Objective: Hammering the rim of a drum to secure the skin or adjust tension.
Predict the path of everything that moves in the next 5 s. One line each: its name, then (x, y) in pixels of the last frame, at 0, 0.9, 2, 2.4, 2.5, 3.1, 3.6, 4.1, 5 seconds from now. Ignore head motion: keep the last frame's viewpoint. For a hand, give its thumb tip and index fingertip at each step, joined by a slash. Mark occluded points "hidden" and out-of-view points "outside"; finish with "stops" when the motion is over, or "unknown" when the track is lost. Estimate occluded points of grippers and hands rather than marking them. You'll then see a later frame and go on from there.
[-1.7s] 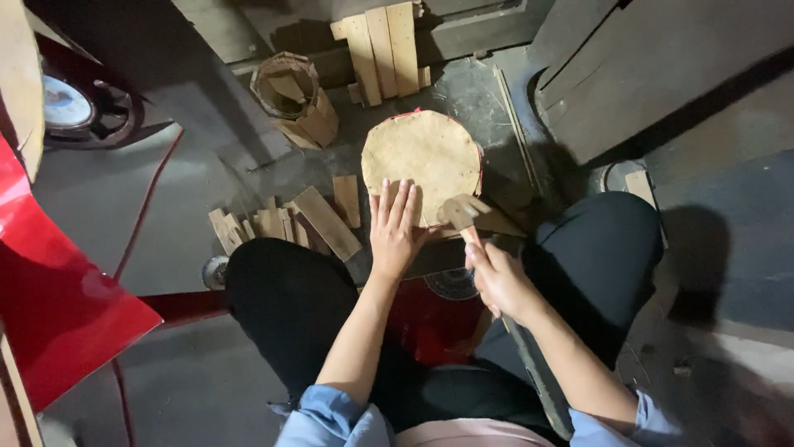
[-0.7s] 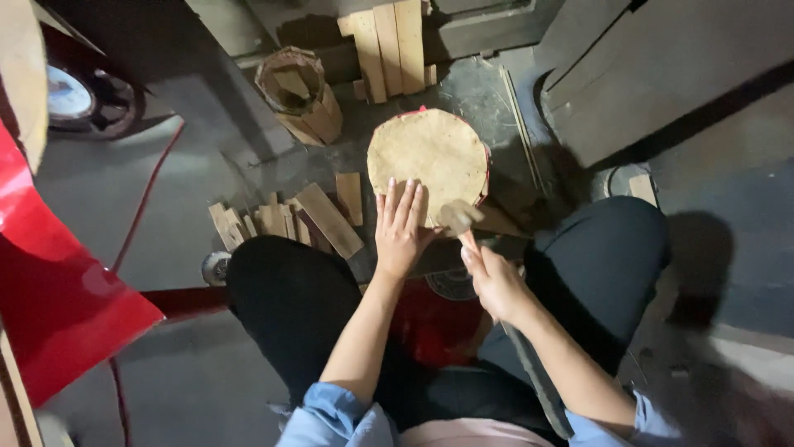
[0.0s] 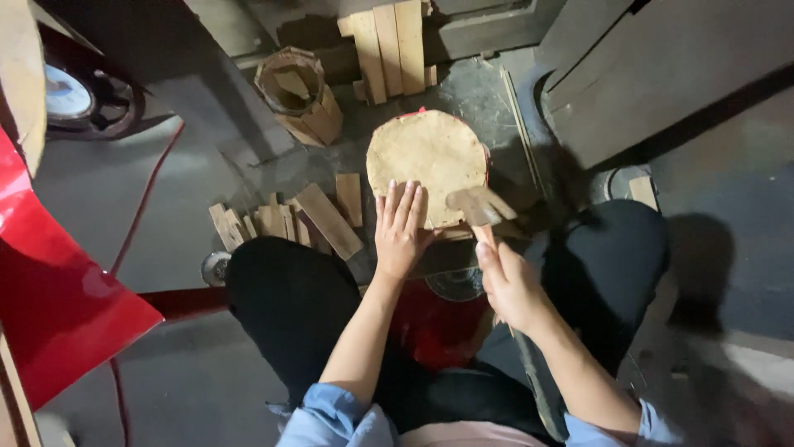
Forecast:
red drum with tan skin: (427, 169) (425, 167) (418, 175) (420, 170) (421, 172) (422, 177) (421, 185) (422, 190) (421, 180)
claw hammer: (511, 310) (529, 251) (500, 225) (494, 216) (491, 213) (496, 230) (492, 235) (492, 242) (495, 235)
left hand: (447, 228)/(423, 184) (444, 231)/(418, 179) (441, 241)/(377, 205) (404, 204)/(359, 189) (407, 199)/(364, 183) (397, 197)/(350, 173) (437, 137)/(446, 123) (451, 134)/(440, 139) (451, 186)/(439, 157)
right hand: (486, 244)/(482, 269) (509, 192)/(508, 211) (494, 172)/(491, 179) (482, 164)/(481, 167) (480, 162)/(479, 162) (493, 186)/(490, 185) (492, 184)/(487, 184) (490, 187)/(486, 191) (494, 179)/(489, 184)

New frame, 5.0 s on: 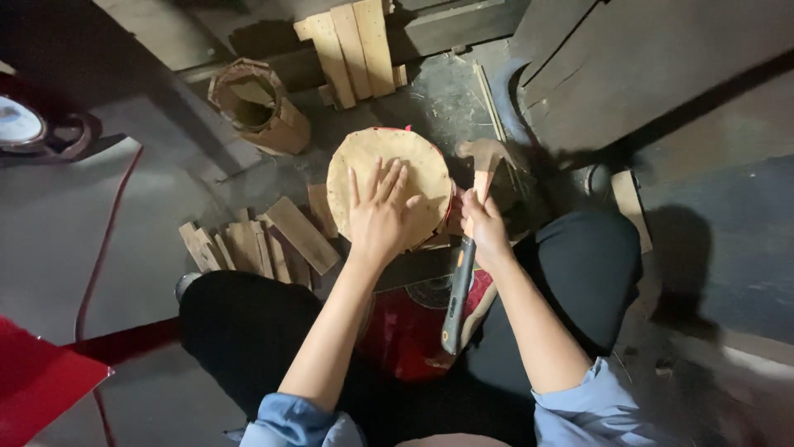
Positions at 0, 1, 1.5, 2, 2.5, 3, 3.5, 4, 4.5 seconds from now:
claw hammer: (469, 245) (504, 318) (505, 317) (503, 316) (500, 316) (500, 311) (501, 317) (513, 258) (492, 230)
left hand: (420, 196)/(407, 166) (415, 204)/(409, 164) (416, 203)/(410, 163) (417, 203)/(411, 163) (417, 202)/(411, 162) (417, 203)/(411, 162) (418, 204)/(411, 163) (409, 203)/(394, 165) (366, 228)/(350, 223)
right hand: (466, 186)/(462, 191) (484, 237)/(472, 262) (481, 237)/(472, 265) (479, 238)/(471, 267) (478, 238)/(470, 267) (479, 239)/(473, 267) (479, 243)/(472, 269) (489, 189)/(489, 210) (484, 166)/(481, 173)

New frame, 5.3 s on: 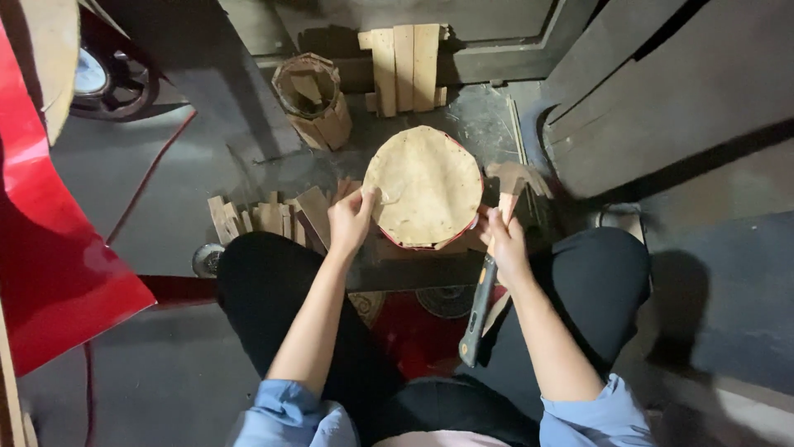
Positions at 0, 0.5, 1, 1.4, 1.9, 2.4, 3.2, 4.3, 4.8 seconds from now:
claw hammer: (490, 263) (496, 271) (508, 328) (507, 322) (506, 314) (504, 316) (522, 266) (483, 264) (523, 324)
left hand: (372, 193)/(374, 192) (403, 203)/(392, 169) (429, 216)/(431, 187) (429, 216)/(431, 186) (429, 215)/(431, 185) (450, 234)/(430, 184) (398, 223)/(357, 192) (379, 200)/(349, 181) (445, 243)/(432, 193)
right hand: (491, 207)/(486, 207) (502, 214)/(490, 214) (499, 248)/(481, 273) (501, 241)/(484, 268) (499, 241)/(483, 266) (492, 237)/(480, 265) (517, 202)/(517, 218) (488, 208)/(485, 206) (509, 244)/(494, 261)

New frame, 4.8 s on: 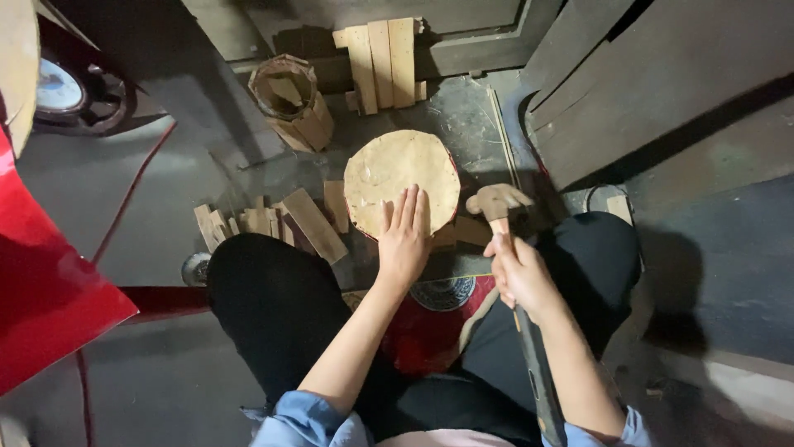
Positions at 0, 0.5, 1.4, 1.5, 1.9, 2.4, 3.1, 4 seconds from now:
red drum with tan skin: (402, 186) (403, 186) (392, 187) (392, 188) (421, 162) (469, 100) (476, 101) (475, 108)
claw hammer: (521, 313) (508, 313) (469, 231) (468, 230) (496, 216) (523, 160) (534, 158) (749, 307)
left hand: (438, 237)/(422, 188) (432, 234)/(423, 191) (357, 214)/(325, 204) (356, 213)/(333, 202) (390, 179)/(364, 164) (432, 112)/(417, 94) (425, 127)/(398, 105) (378, 287)/(372, 279)
right hand: (501, 233)/(488, 252) (485, 231)/(472, 252) (438, 189)/(454, 187) (437, 193)/(454, 186) (473, 176)/(484, 175) (520, 117)/(526, 115) (531, 115)/(537, 114) outside/(768, 195)

